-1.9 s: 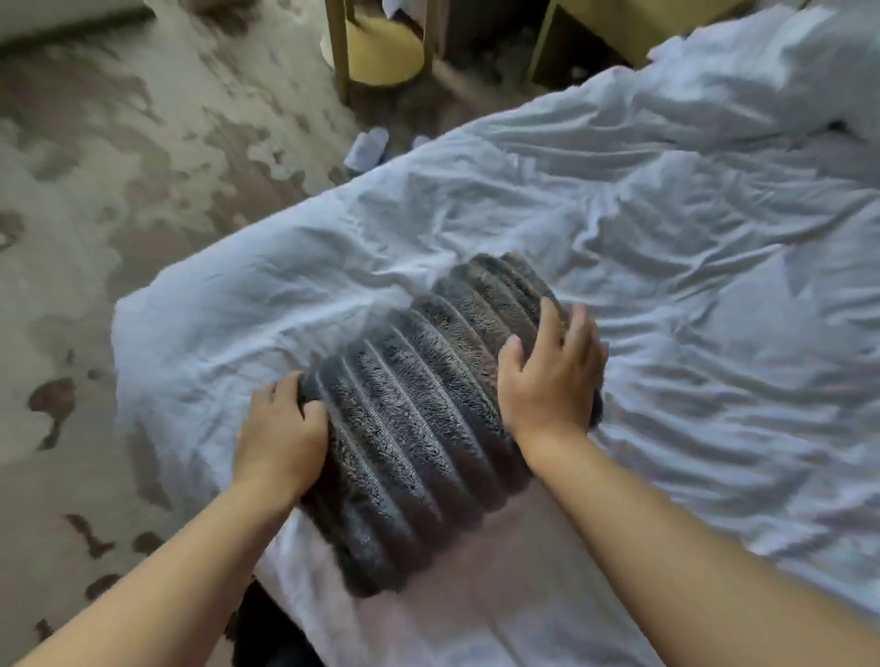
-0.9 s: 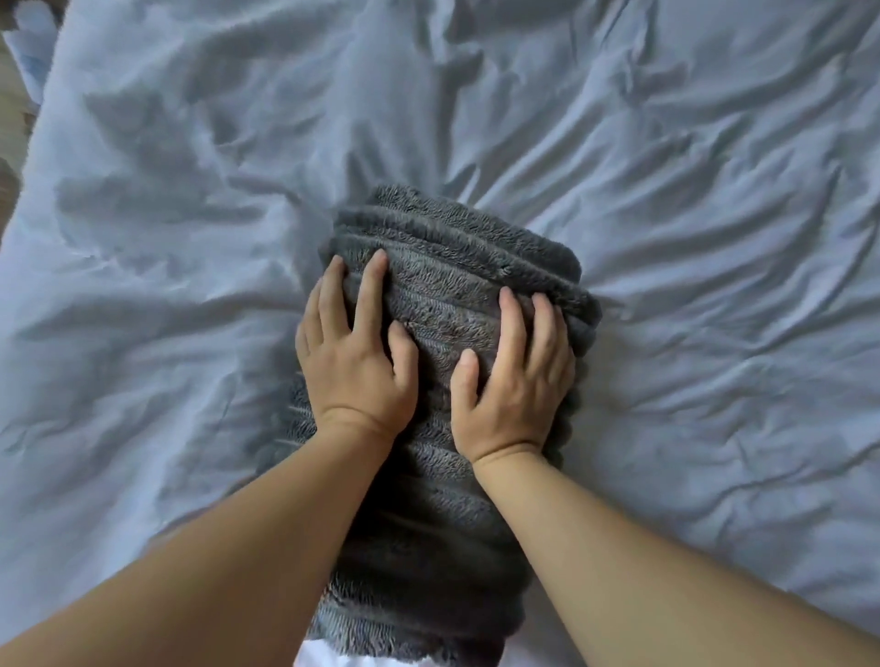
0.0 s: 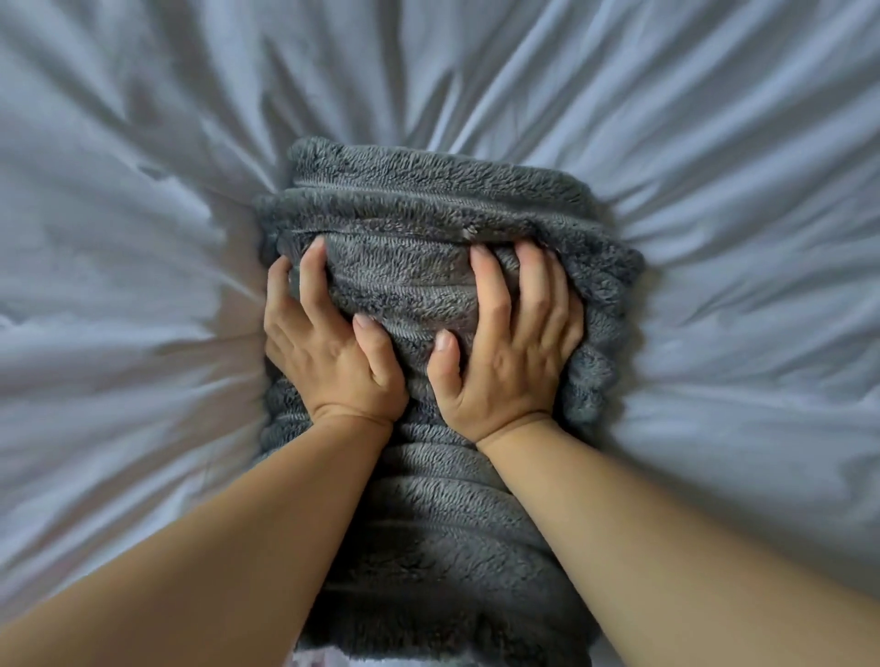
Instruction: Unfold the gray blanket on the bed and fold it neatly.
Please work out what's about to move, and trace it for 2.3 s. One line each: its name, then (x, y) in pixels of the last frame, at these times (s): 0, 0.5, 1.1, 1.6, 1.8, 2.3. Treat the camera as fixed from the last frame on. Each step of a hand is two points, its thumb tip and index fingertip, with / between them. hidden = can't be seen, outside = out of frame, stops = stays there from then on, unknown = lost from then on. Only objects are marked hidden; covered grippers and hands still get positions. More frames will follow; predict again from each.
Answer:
gray ribbed plush blanket: (437, 392) (390, 590) (424, 515) (434, 431) (447, 417) (456, 414)
left hand: (367, 304)/(311, 246) (289, 305)/(317, 144) (451, 204)/(408, 168) (429, 236)/(408, 197) (444, 246)/(421, 205) (460, 245)/(426, 204)
right hand: (450, 318)/(486, 243) (694, 607)/(798, 566) outside (567, 609)/(595, 602) (563, 571)/(586, 577) (571, 558)/(596, 573)

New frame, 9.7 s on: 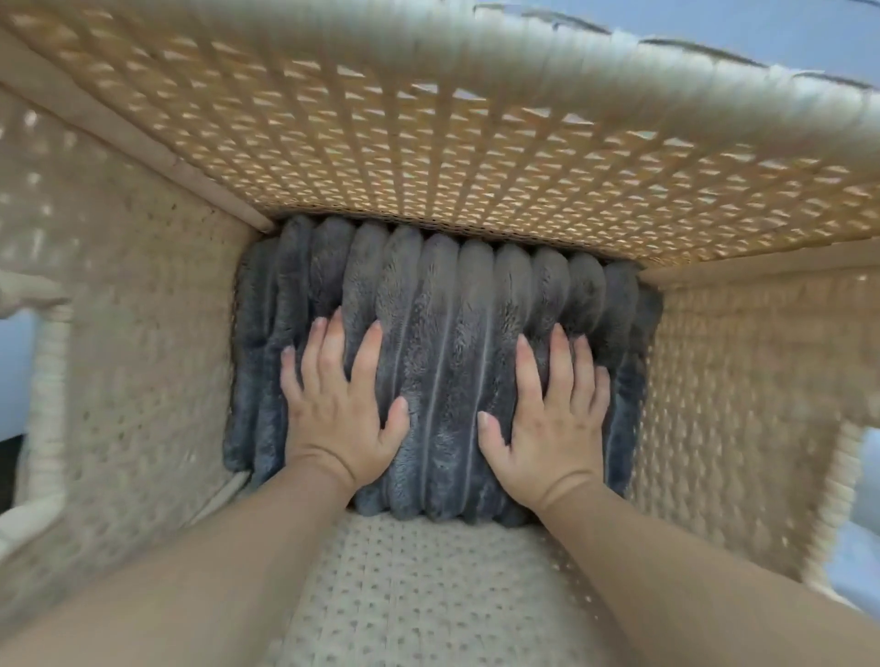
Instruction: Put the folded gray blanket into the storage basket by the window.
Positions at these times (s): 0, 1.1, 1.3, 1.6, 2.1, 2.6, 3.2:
gray ribbed plush blanket: (443, 369) (445, 409) (445, 389) (438, 370) (452, 396) (450, 392) (437, 371)
left hand: (397, 396)/(364, 325) (348, 335)/(315, 411) (392, 356)/(331, 400) (385, 364)/(318, 387) (368, 367)/(275, 394) (354, 484)/(392, 278) (360, 439)/(380, 285)
right hand: (484, 411)/(524, 340) (510, 452)/(642, 391) (500, 443)/(613, 380) (484, 412)/(566, 370) (519, 461)/(635, 331) (547, 485)/(540, 288) (519, 400)/(509, 285)

